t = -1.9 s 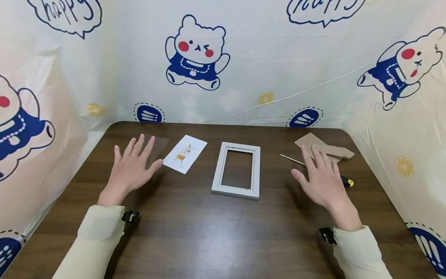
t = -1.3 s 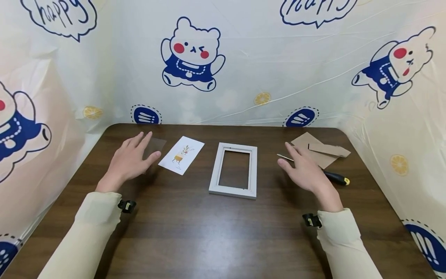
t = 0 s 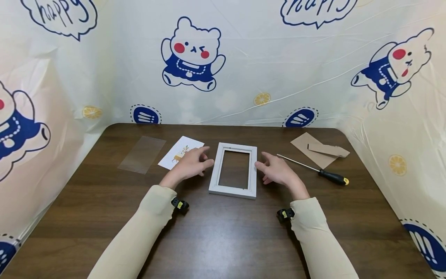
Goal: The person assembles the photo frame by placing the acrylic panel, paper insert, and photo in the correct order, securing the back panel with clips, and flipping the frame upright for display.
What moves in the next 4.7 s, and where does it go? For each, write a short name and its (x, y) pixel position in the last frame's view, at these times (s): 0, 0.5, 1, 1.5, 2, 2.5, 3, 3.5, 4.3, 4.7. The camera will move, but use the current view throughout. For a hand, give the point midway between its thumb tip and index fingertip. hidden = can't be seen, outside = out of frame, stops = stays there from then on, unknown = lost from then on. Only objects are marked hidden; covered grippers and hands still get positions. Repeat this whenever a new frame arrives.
white photo frame: (234, 170) (234, 170) (240, 170) (244, 171) (248, 173) stops
left hand: (204, 154) (210, 160) (216, 162) (220, 163) (223, 165) (222, 166) (221, 165) (200, 145) (154, 137) (137, 141)
right hand: (252, 158) (247, 162) (252, 162) (255, 164) stops

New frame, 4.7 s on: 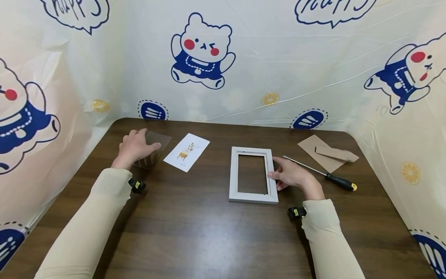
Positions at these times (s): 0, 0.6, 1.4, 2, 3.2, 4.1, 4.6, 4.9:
clear acrylic panel: (149, 150) (149, 149) (149, 148) (149, 148) (148, 143) (165, 136) (192, 140) (207, 143)
left hand: (144, 137) (142, 148) (134, 141) (133, 142) (135, 136) (150, 126) (174, 129) (190, 134)

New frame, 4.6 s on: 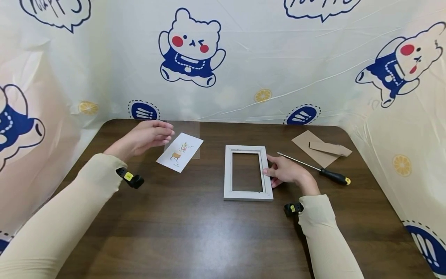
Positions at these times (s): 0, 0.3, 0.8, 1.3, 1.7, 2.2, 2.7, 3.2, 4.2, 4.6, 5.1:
clear acrylic panel: (183, 139) (199, 142) (227, 154) (243, 162) (244, 165) (245, 168) stops
left hand: (165, 129) (181, 134) (210, 146) (224, 154) (226, 157) (228, 159) (230, 159) (231, 161) (229, 155) stops

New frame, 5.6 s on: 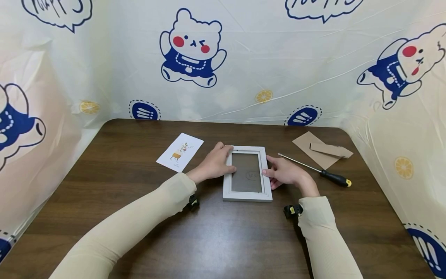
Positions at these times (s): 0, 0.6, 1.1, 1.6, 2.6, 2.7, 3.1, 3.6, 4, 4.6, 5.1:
left hand: (228, 157) (222, 155) (221, 159) (216, 154) (184, 147) (184, 149) (184, 153) (186, 154) (187, 153) (185, 155) (182, 155)

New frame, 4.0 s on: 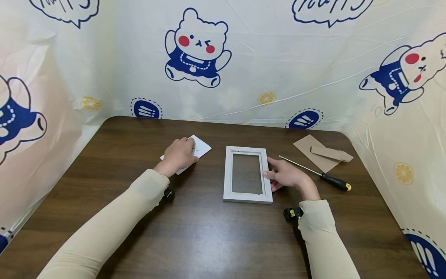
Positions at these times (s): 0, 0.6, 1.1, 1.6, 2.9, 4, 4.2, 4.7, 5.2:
white photo card with deer picture: (187, 153) (187, 151) (184, 147) (183, 144) (198, 134) (225, 152) (230, 156) (237, 165) (239, 168)
left hand: (188, 153) (187, 154) (183, 154) (184, 145) (185, 128) (211, 145) (215, 149) (223, 157) (226, 158)

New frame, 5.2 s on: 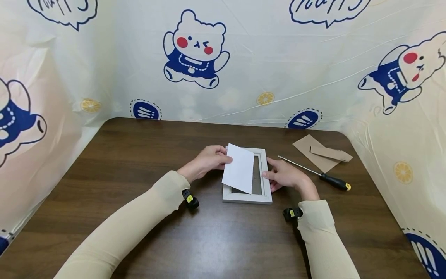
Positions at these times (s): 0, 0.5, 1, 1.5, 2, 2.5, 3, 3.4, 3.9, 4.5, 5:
white photo card with deer picture: (238, 168) (240, 168) (245, 170) stops

